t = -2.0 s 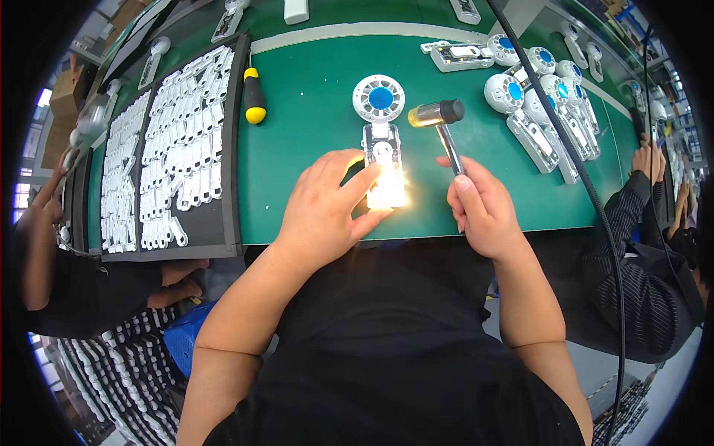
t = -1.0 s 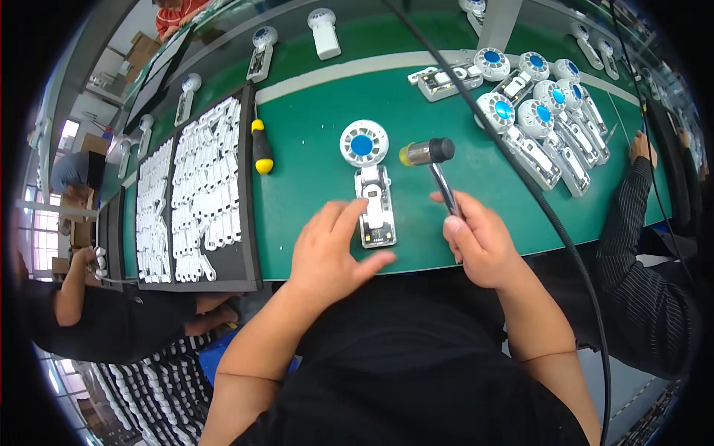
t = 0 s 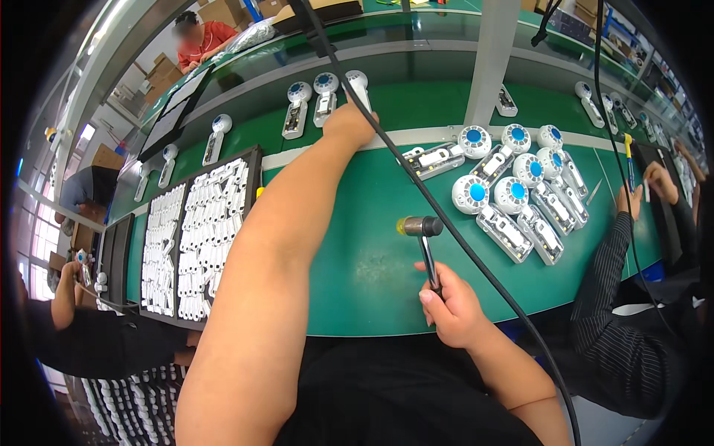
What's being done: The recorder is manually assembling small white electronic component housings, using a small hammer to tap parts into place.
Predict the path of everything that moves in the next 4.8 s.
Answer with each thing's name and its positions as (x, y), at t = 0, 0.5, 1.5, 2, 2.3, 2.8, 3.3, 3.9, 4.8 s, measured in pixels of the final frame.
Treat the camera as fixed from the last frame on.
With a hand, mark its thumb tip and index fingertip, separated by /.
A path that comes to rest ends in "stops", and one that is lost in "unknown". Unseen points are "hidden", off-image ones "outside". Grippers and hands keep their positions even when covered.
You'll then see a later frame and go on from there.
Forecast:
small mallet with black handle: (430, 262) (459, 244) (467, 260) stops
white handheld fan with blue center: (359, 94) (349, 227) (356, 264) (328, 276) (339, 277) (354, 269) stops
small white plastic cover plate: hidden hidden (215, 300) (339, 327) (389, 286) (398, 278) (395, 281) (362, 284) (357, 280)
left hand: (372, 113)/(350, 100) (318, 248)/(348, 246) (222, 307)/(205, 287) (335, 332)/(328, 317) (358, 316)/(339, 272) (364, 312)/(356, 267) (366, 313)/(359, 272) (368, 312)/(350, 258) (363, 333)/(360, 301)
right hand: (422, 293)/(416, 267) (466, 273)/(465, 236) (366, 314)/(361, 273) (340, 337)/(336, 314) (389, 310)/(390, 279) (396, 299)/(402, 265) (395, 303)/(398, 271) (369, 303)/(362, 276) (379, 300)/(369, 274)

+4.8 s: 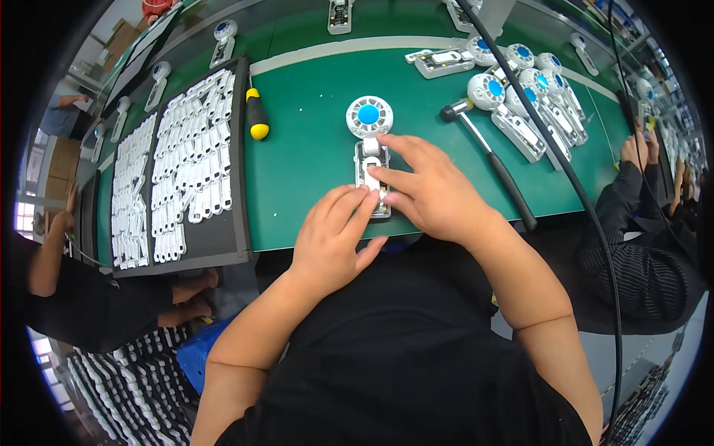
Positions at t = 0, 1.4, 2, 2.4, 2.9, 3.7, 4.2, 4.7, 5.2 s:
small mallet with black handle: (489, 154) (440, 195) (423, 184) (426, 183) (449, 154) (455, 144) (461, 147) (460, 154) (461, 147)
white handheld fan with blue center: (371, 158) (362, 163) (365, 160) (361, 160) (361, 159) (373, 155) (385, 144) outside outside
white handheld fan with blue center: (223, 42) (223, 42) (223, 42) (223, 42) (223, 42) (223, 42) (223, 42) (223, 42) (384, 3)
left hand: (377, 240)/(378, 197) (372, 232)/(383, 195) (375, 220)/(377, 186) (378, 219)/(381, 185) (378, 220)/(374, 180) (372, 221)/(366, 182) (372, 201)/(355, 148) (354, 24)/(322, 6) (380, 36)/(349, 8)
right hand: (397, 197)/(387, 165) (455, 209)/(443, 178) (433, 195)/(419, 169) (437, 192)/(423, 166) (455, 175)/(440, 153) (464, 167)/(446, 145) (468, 175)/(448, 149) (462, 183)/(445, 152) (460, 180)/(449, 147)

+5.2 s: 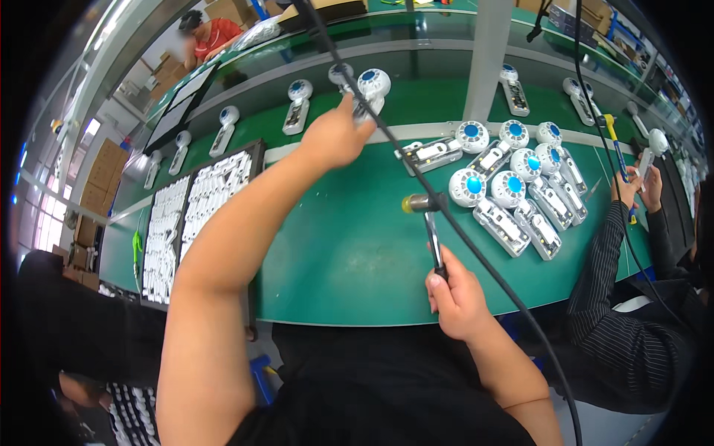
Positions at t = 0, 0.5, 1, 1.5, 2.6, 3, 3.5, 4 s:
small mallet with black handle: (435, 248) (445, 235) (449, 240) stops
white handheld fan with blue center: (368, 100) (330, 270) (327, 273) (330, 271) (333, 258) (338, 253) (341, 247) (341, 247)
small white plastic cover plate: hidden hidden hidden hidden (244, 265) (227, 259) (317, 293) (345, 290)
left hand: (375, 129)/(348, 97) (357, 314)/(330, 256) (360, 314)/(346, 265) (364, 314)/(349, 267) (240, 279)/(239, 273) (223, 267)/(224, 269) (297, 275)/(307, 282) (315, 274)/(332, 281)
right hand: (434, 277)/(430, 244) (447, 253)/(444, 215) (345, 241)/(351, 202) (349, 238)/(352, 200) (367, 305)/(353, 257) (359, 302)/(345, 262) (335, 312)/(323, 296) (345, 321)/(343, 281)

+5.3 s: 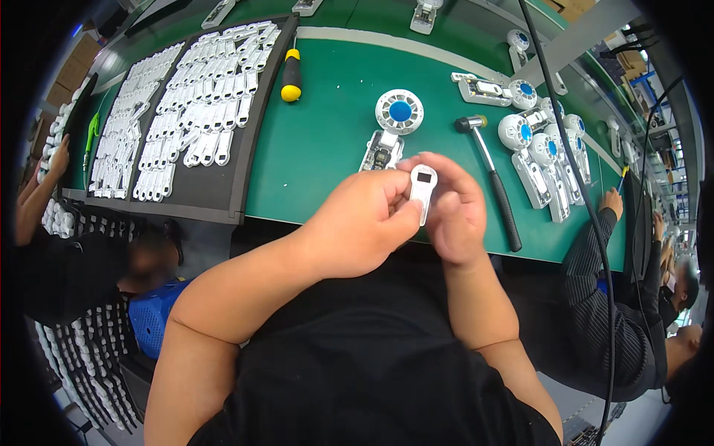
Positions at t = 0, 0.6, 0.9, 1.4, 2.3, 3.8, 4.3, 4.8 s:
white handheld fan with blue center: (388, 143) (388, 143) (388, 143) (388, 143) (386, 149) (374, 123) (393, 122) (408, 130)
small white plastic cover plate: (421, 193) (410, 199) (419, 210) (391, 196) (409, 169) hidden (361, 137) (313, 106)
left hand: (417, 198)/(417, 210) (401, 207)/(393, 217) (399, 209)/(407, 185) (392, 205)/(407, 181) (377, 206)/(381, 135) (372, 143)/(351, 119) (366, 150)/(344, 112) (310, 150)/(317, 122)
right hand: (450, 193)/(426, 149) (422, 193)/(412, 177) (416, 184)/(411, 172) (398, 197)/(405, 179) (409, 194)/(419, 165) (414, 158)/(420, 130) (383, 171)/(408, 115) (388, 177)/(395, 132)

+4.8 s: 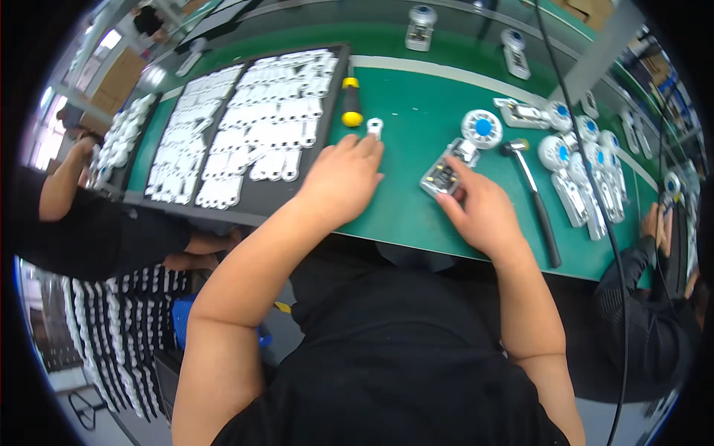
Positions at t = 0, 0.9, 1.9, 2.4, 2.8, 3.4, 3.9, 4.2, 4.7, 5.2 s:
small mallet with black handle: (535, 194) (535, 194) (535, 194) (535, 194) (535, 194) (535, 194) (481, 203) (480, 205) (509, 192) (505, 193)
small white plastic cover plate: hidden (297, 167) (434, 197) (453, 175) (447, 173) (444, 173) (446, 175) (445, 176) (449, 171) (445, 175)
left hand: (372, 173)/(378, 147) (298, 178)/(292, 175) (421, 160)/(437, 177) (449, 209)/(438, 138) (447, 212)/(436, 139) (437, 233)/(449, 191) (439, 230)/(451, 190) (437, 229)/(451, 190) (438, 226)/(451, 189) (436, 211)/(440, 173)
right hand: (442, 199)/(448, 158) (452, 201)/(459, 184) (437, 226)/(442, 202) (456, 193)/(462, 168) (448, 193)/(453, 168) (520, 202)/(533, 175) (486, 221)/(479, 187) (491, 223)/(484, 183) (508, 213)/(504, 176) (507, 214)/(501, 182)

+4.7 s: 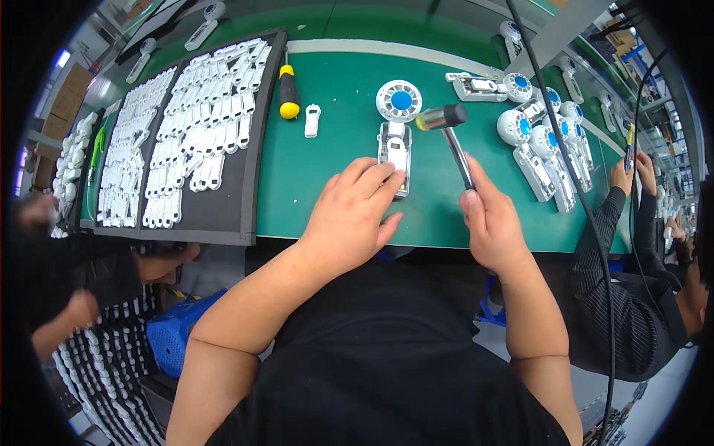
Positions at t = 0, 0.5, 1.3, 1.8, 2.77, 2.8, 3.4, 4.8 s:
small mallet with black handle: (465, 173) (461, 173) (463, 167) (468, 184) (492, 171) (500, 177) (489, 173) (489, 173)
white handheld fan with blue center: (396, 138) (397, 138) (394, 134) (372, 23) (403, 0) stops
white handheld fan with blue center: (205, 27) (205, 27) (205, 27) (205, 27) (364, 76) (373, 101) (373, 168) (386, 167)
small white plastic cover plate: hidden hidden hidden hidden hidden hidden (208, 181) (371, 174)
left hand: (391, 215)/(400, 175) (387, 199)/(386, 159) (392, 201)/(382, 148) (374, 49)/(346, 21) (359, 146)/(338, 141) (369, 158)/(349, 150) (224, 201)/(217, 190) (360, 141)/(374, 148)
right hand: (466, 194)/(459, 155) (465, 195)/(456, 161) (467, 197)/(458, 162) (462, 208)/(459, 170) (498, 199)/(501, 160) (495, 193)/(499, 154) (391, 146)/(387, 95) (384, 198)/(387, 166)

